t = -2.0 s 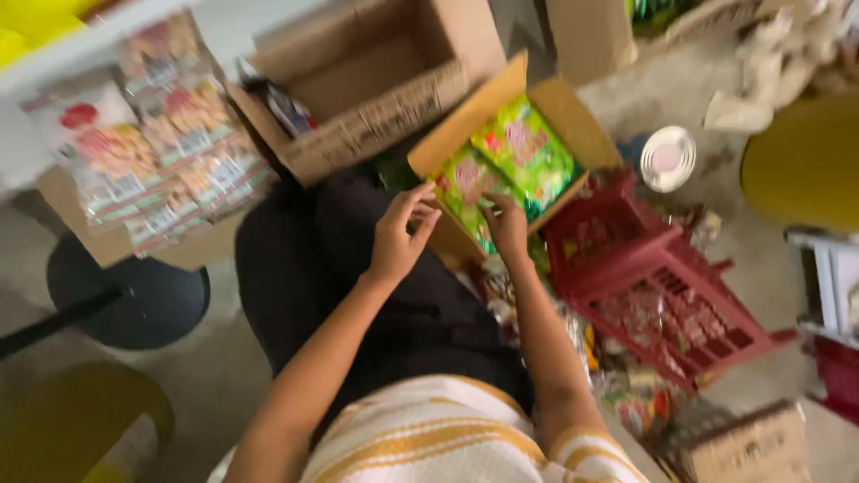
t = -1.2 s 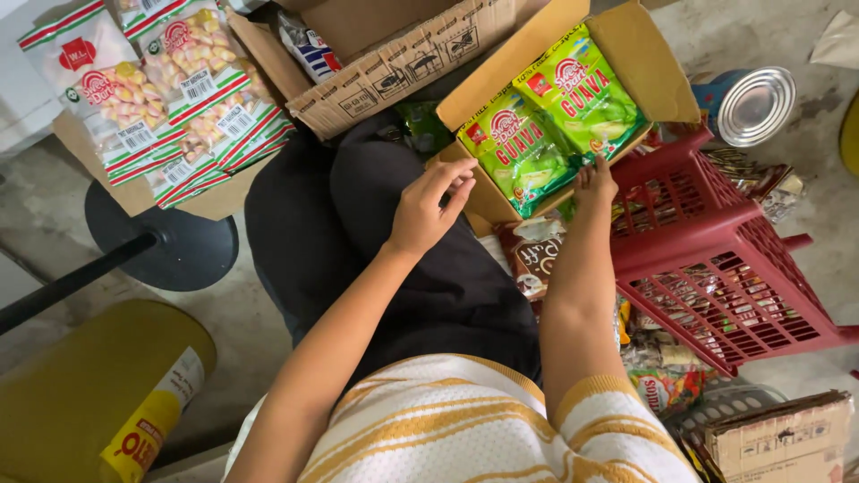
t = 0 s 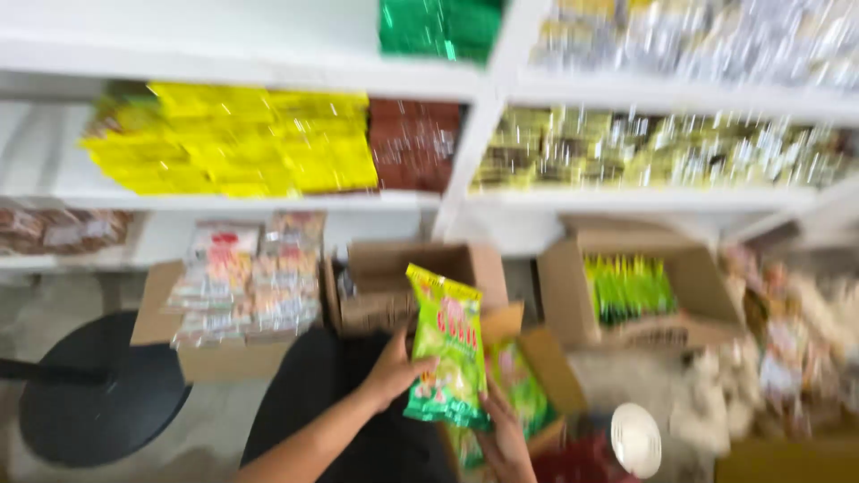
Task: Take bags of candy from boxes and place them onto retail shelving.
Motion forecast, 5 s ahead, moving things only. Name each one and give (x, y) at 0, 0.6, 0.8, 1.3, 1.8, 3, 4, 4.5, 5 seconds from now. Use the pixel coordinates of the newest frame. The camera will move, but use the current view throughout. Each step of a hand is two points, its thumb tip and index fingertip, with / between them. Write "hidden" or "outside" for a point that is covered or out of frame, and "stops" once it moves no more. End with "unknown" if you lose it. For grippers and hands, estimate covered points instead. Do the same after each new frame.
green guava candy bag: (447, 349) (405, 236) (379, 220) outside outside hidden hidden hidden hidden
green guava candy bag: (521, 384) (521, 384) (521, 384) (521, 384) (521, 384) (521, 384) (521, 384) (531, 381) (494, 335)
left hand: (436, 364)/(420, 317) (387, 316)/(337, 240) (368, 301)/(309, 232) (427, 79)/outside outside unknown
right hand: (487, 389)/(483, 366) (453, 307)/(466, 241) (436, 281)/(447, 219) (510, 78)/outside outside unknown

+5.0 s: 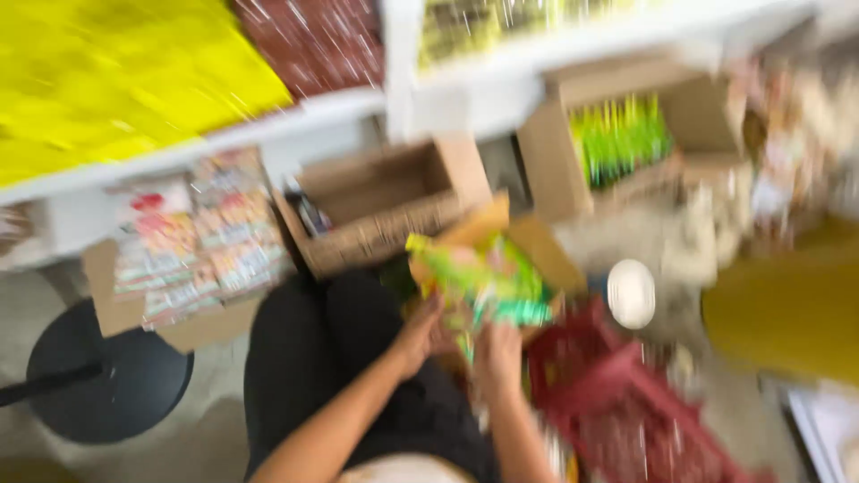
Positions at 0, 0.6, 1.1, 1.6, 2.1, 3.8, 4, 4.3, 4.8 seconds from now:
green guava candy bag: (481, 279) (419, 269) (342, 105) outside outside outside outside outside outside
left hand: (440, 302)/(450, 299) (404, 297)/(397, 251) (340, 186)/(301, 114) outside outside unknown
right hand: (486, 335)/(486, 330) (470, 291)/(465, 255) (440, 155)/(438, 74) outside outside outside unknown

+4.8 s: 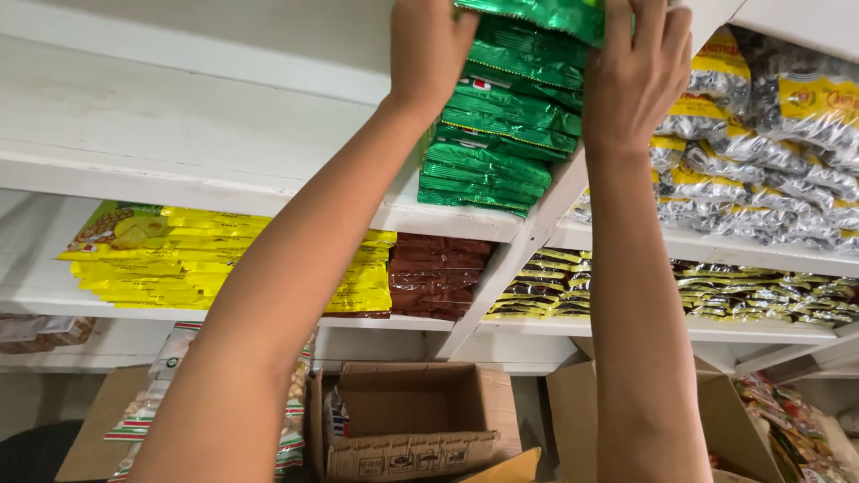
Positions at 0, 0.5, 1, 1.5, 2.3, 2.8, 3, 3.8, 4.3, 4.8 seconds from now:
green guava candy bag: (537, 13) (520, 7) (586, 9) (571, 13) hidden hidden hidden hidden hidden hidden
right hand: (618, 37)/(614, 7) (588, 12)/(582, 8) (669, 39)/(665, 44) (633, 60)/(640, 48) outside outside outside outside outside outside

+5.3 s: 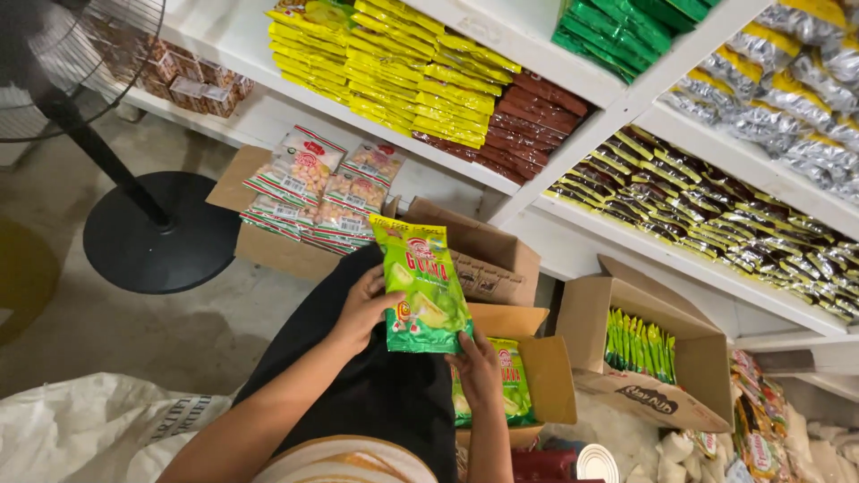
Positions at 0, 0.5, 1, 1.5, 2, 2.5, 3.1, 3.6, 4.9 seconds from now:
green guava candy bag: (421, 284) (428, 185) (475, 4) (478, 15) (496, 9) (513, 32) hidden hidden hidden
green guava candy bag: (506, 380) (506, 380) (506, 380) (506, 380) (506, 380) (506, 380) (506, 380) (513, 403) (463, 288)
left hand: (402, 296)/(395, 266) (405, 227)/(385, 166) (438, 49)/outside (434, 28)/(444, 20) (469, 20)/(493, 7) (479, 64)/(494, 29) (477, 333)/(487, 329) (452, 410)/(457, 415) (434, 301)/(446, 273)
right hand: (466, 337)/(461, 321) (474, 239)/(479, 220) (484, 98)/(499, 76) (520, 76)/(520, 69) (522, 57)/(521, 29) (512, 110)/(514, 73) (522, 434)/(527, 427) (493, 449)/(498, 442) (478, 327)/(496, 310)

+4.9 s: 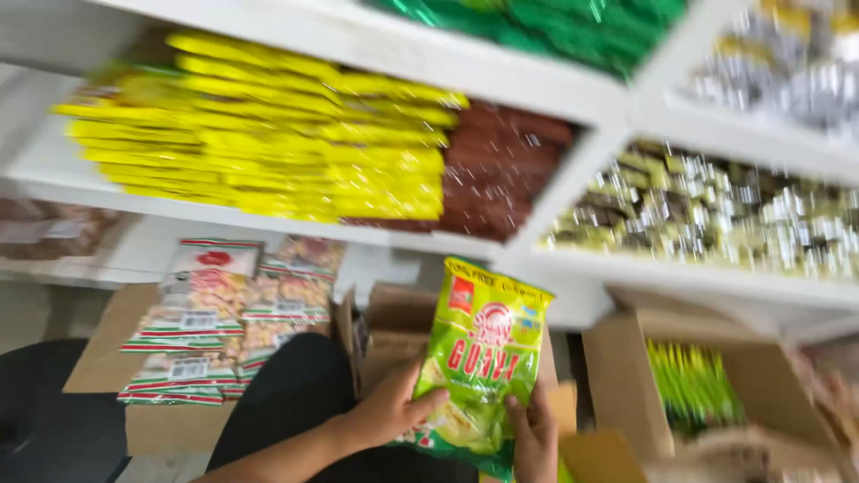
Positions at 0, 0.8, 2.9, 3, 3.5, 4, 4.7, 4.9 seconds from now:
green guava candy bag: (481, 362) outside hidden hidden hidden hidden hidden hidden
green guava candy bag: outside outside outside outside outside outside (587, 477) (581, 471)
left hand: (448, 394)/(450, 344) outside unknown
right hand: (510, 396)/(523, 364) (461, 6)/outside unknown

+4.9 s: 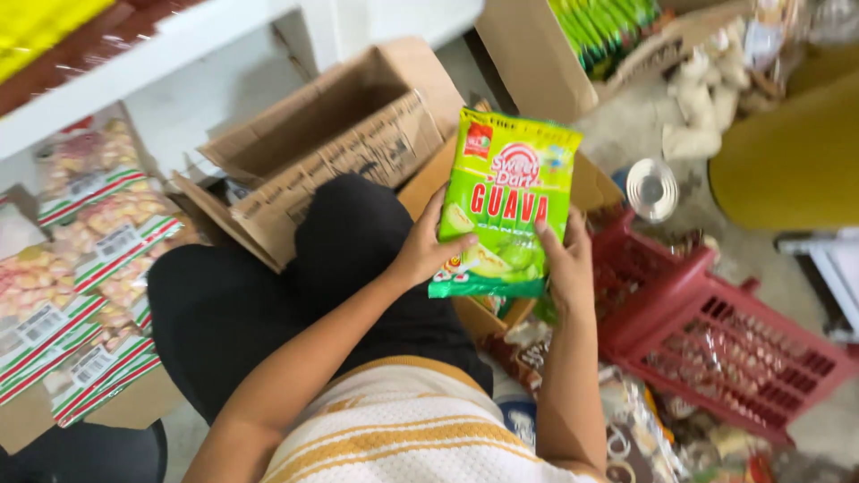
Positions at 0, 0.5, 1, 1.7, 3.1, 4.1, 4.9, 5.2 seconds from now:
green guava candy bag: (503, 205) (333, 213) outside hidden hidden hidden hidden hidden
green guava candy bag: (509, 199) (509, 199) (509, 199) (509, 199) (509, 199) (509, 199) (530, 206) (536, 203)
left hand: (474, 239)/(456, 183) (357, 256)/(294, 168) outside unknown
right hand: (533, 226)/(543, 205) (420, 230)/(431, 158) (212, 31)/outside unknown

